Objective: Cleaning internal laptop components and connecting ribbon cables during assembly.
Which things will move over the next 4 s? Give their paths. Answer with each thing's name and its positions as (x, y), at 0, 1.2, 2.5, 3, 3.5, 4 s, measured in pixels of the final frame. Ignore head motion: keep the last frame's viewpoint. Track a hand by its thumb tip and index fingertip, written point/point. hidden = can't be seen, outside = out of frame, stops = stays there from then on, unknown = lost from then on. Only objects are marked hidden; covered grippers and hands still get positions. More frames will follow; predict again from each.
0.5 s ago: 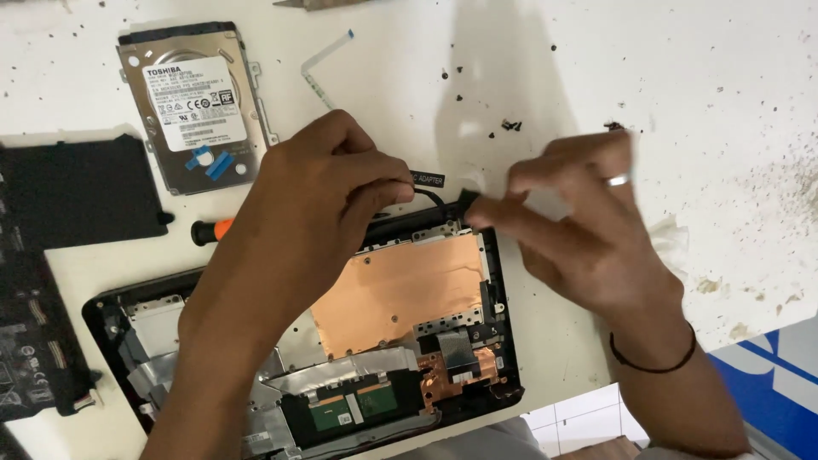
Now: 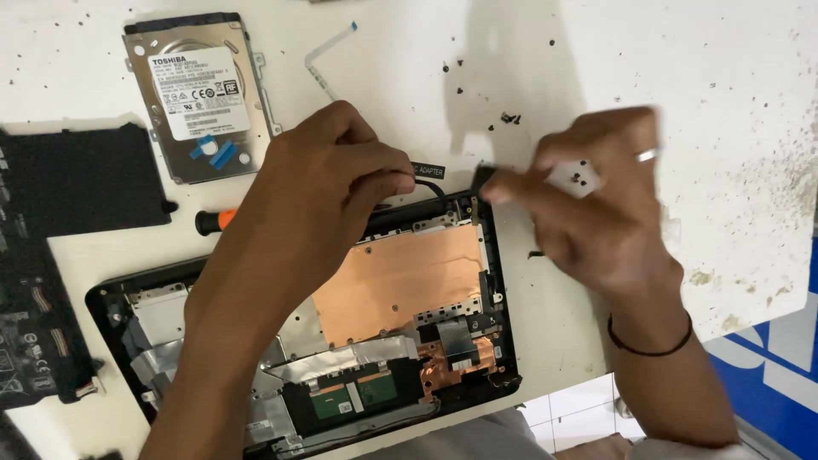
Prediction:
small black cleaning pad: (482, 178) (469, 233) (480, 226) (422, 311) (391, 350) (275, 411)
black cable with adapter label: (426, 176) (422, 182) (415, 192) stops
left hand: (398, 172)/(411, 181) (401, 187)/(403, 195) (265, 422)/(271, 365) (203, 453)/(207, 431) outside/(195, 457) outside
right hand: (500, 169)/(494, 181) (525, 201)/(481, 227) (547, 187)/(487, 226) (438, 307)/(420, 313) (429, 327)/(404, 349) (353, 379)/(285, 421)

